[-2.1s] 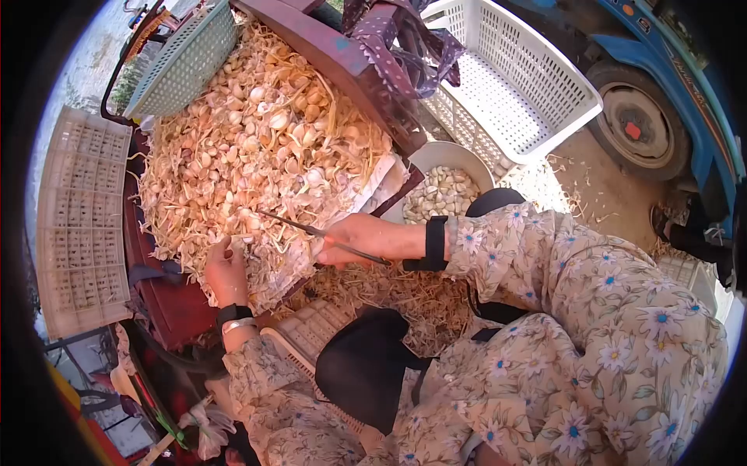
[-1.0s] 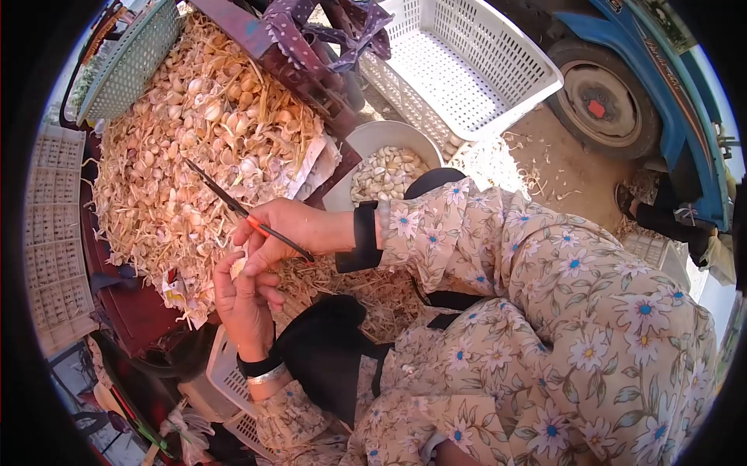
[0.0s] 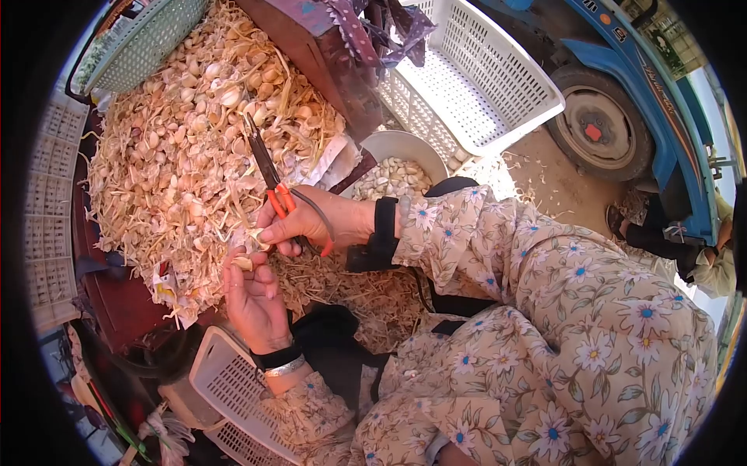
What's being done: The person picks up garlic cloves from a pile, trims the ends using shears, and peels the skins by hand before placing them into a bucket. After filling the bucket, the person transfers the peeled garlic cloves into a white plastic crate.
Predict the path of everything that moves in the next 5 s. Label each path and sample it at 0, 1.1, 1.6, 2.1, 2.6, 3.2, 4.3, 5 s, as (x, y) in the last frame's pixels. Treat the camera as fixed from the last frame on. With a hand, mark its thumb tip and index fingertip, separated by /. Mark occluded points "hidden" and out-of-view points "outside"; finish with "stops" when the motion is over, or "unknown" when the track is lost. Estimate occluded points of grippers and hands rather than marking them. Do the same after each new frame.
orange-handled shears: (275, 189) (285, 237) (290, 245) (290, 248) (273, 217) (269, 226) (266, 228) (265, 263)
left hand: (228, 266)/(238, 246) (239, 264)/(229, 257) (243, 264)/(233, 257) (247, 262)/(239, 259) (182, 269)/(186, 271) (188, 226)/(181, 223) (197, 255)/(198, 238) (280, 317)/(287, 319)
right hand: (265, 237)/(266, 230) (299, 255)/(303, 221) (303, 275)/(321, 238) (302, 280)/(328, 248) (270, 245)/(304, 236) (269, 256)/(299, 242) (268, 255)/(297, 241) (272, 299)/(278, 294)

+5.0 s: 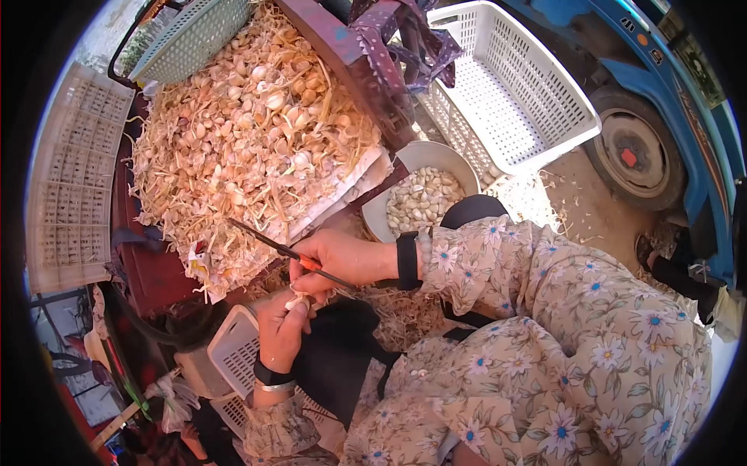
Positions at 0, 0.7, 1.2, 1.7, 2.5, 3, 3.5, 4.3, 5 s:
orange-handled shears: (294, 255) (299, 239) (301, 210) (303, 234) (309, 260) (298, 252) (308, 257) (316, 298) (317, 289)
garlic clove: hidden hidden hidden (249, 249) (255, 279) (294, 281) (279, 328) (254, 369) hidden
left hand: (301, 303)/(308, 306) (227, 200)/(219, 197) (238, 211)/(228, 200) (261, 256)/(239, 241) (267, 281)/(245, 276) (312, 290)/(287, 280) (274, 330)/(266, 321) (248, 364)/(247, 358) (236, 219)/(235, 206)
right hand: (296, 287)/(302, 284) (301, 269)/(304, 261) (296, 237)/(302, 238) (311, 255)/(321, 225) (315, 286)/(333, 261) (301, 294)/(299, 280) (318, 306)/(316, 303) (336, 324)/(332, 317) (335, 309)/(340, 292)

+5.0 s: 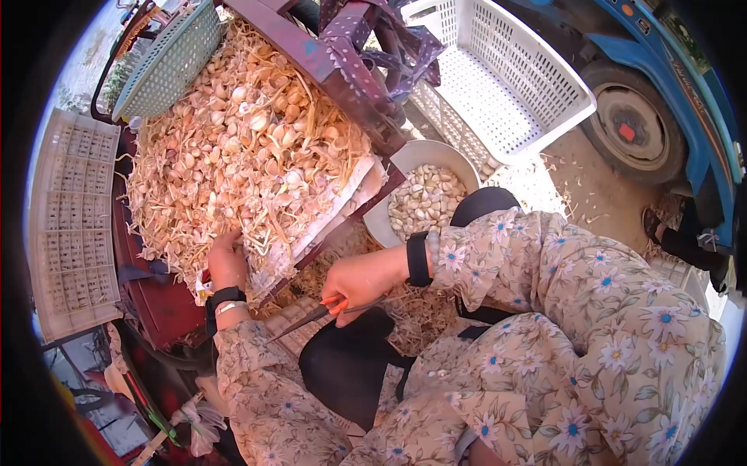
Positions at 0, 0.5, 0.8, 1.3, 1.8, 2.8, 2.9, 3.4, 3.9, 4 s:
orange-handled shears: (324, 309) (303, 267) (306, 228) (300, 234) (297, 253) (311, 287) (312, 288) (314, 283) (318, 225) (316, 217)
garlic clove: hidden hidden hidden (221, 237) (291, 300) (263, 312) (265, 313) (270, 331) hidden hidden
left hand: (237, 244)/(235, 231) (218, 264)/(221, 255) (225, 219)/(225, 215) (226, 236)/(218, 231) (308, 284)/(292, 280) (262, 321)/(252, 305) (264, 322)/(254, 308) (266, 335)/(259, 320) (279, 411)/(269, 404) (256, 375)/(249, 368)
right hand: (345, 327)/(348, 309) (314, 297)/(320, 290) (302, 256)/(311, 261) (300, 261)/(321, 262) (303, 292)/(306, 273) (325, 304)/(326, 274) (325, 307)/(327, 275) (312, 308)/(353, 296) (305, 245)/(345, 256) (303, 238)/(340, 253)

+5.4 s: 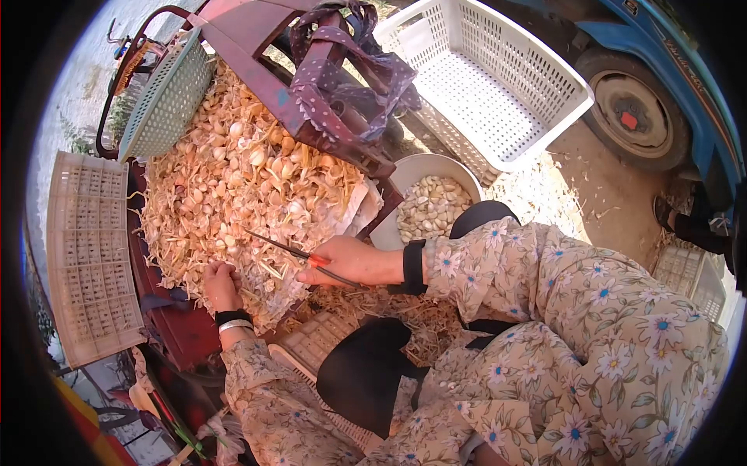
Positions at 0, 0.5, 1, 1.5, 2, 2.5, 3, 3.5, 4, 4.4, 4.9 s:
orange-handled shears: (307, 256) (306, 260) (311, 275) (315, 304) (305, 256) (320, 217) (334, 312) (317, 295) (316, 286) (315, 302) (327, 313)
garlic clove: hidden hidden (245, 270) (264, 309) (315, 307) hidden hidden hidden hidden hidden hidden
left hand: (226, 260)/(225, 261) (240, 251)/(238, 252) (241, 278)/(232, 267) (263, 317)/(253, 305) (316, 305)/(312, 299) (323, 316)/(324, 310) (231, 288)/(229, 283) (234, 274)/(229, 268) (270, 303)/(267, 292) (268, 320)/(265, 310) (292, 406)/(292, 403)
right hand: (299, 279)/(330, 283) (298, 285)/(333, 284) (315, 296)/(334, 278) (315, 324)/(345, 324) (307, 293)/(304, 267) (315, 248)/(332, 232) (349, 333)/(352, 299) (325, 322)/(340, 297) (323, 317)/(330, 272) (323, 324)/(336, 293) (334, 339)/(360, 311)

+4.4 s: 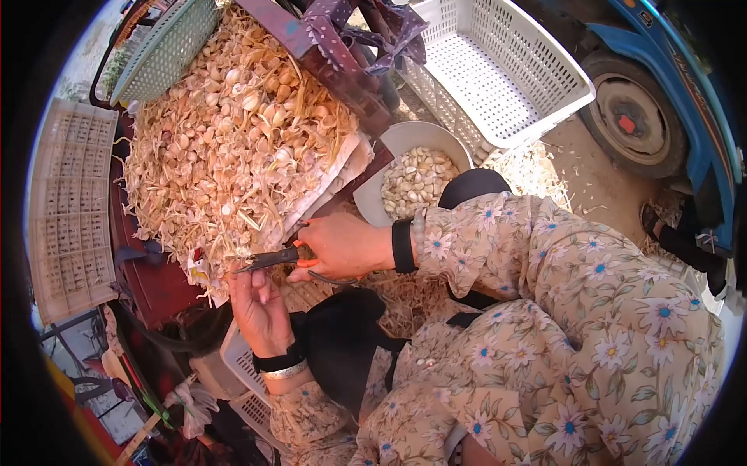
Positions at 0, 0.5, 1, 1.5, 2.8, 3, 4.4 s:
orange-handled shears: (293, 254) (304, 267) (294, 238) (290, 223) (304, 253) (300, 236) (298, 201)
left hand: (241, 269)/(239, 259) (260, 373)/(260, 370) (210, 192)/(207, 186) (217, 196)/(209, 196) (271, 389)/(256, 373) (234, 286)/(225, 273) (270, 265)/(263, 254)
right hand: (299, 278)/(316, 248) (310, 295)/(339, 268) (293, 266)/(323, 250) (289, 250)/(317, 236) (306, 273)/(339, 256) (294, 259)/(326, 251) (283, 210)/(318, 235)

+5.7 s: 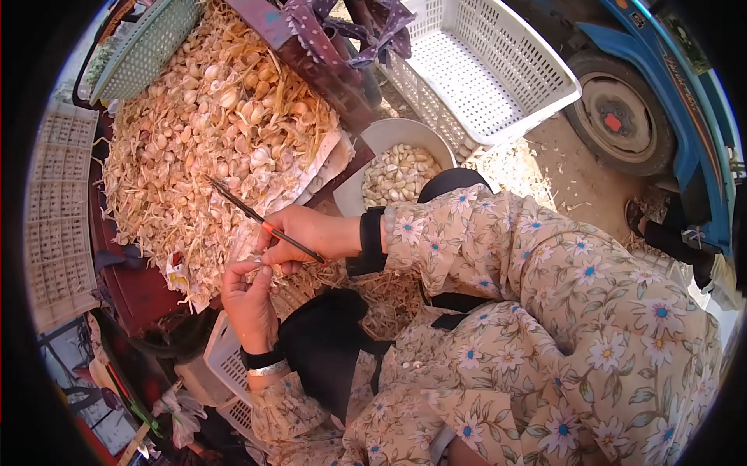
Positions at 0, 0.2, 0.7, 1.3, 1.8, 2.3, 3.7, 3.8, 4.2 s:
orange-handled shears: (263, 223) (267, 234) (267, 236) (289, 160) (286, 167) (278, 217) (274, 296) (270, 283) (285, 251)
garlic clove: (253, 262) (266, 283) (266, 288) hidden hidden hidden hidden hidden hidden
garlic clove: hidden hidden hidden hidden (217, 198) (218, 236) (232, 313) (225, 319) (236, 274)
left hand: (264, 266)/(254, 262) (279, 277)/(270, 273) (283, 279)/(275, 277) (239, 186)/(231, 174) (227, 193)/(219, 186) (221, 239)/(210, 235) (260, 266)/(272, 250) (254, 268)/(262, 253) (237, 281)/(226, 278)
right hand: (263, 260)/(265, 253) (276, 259)/(278, 249) (278, 265)/(282, 253) (273, 194)/(277, 196) (272, 200)/(278, 197) (292, 228)/(295, 209) (286, 293)/(276, 271) (288, 289)/(279, 263) (296, 275)/(304, 241)

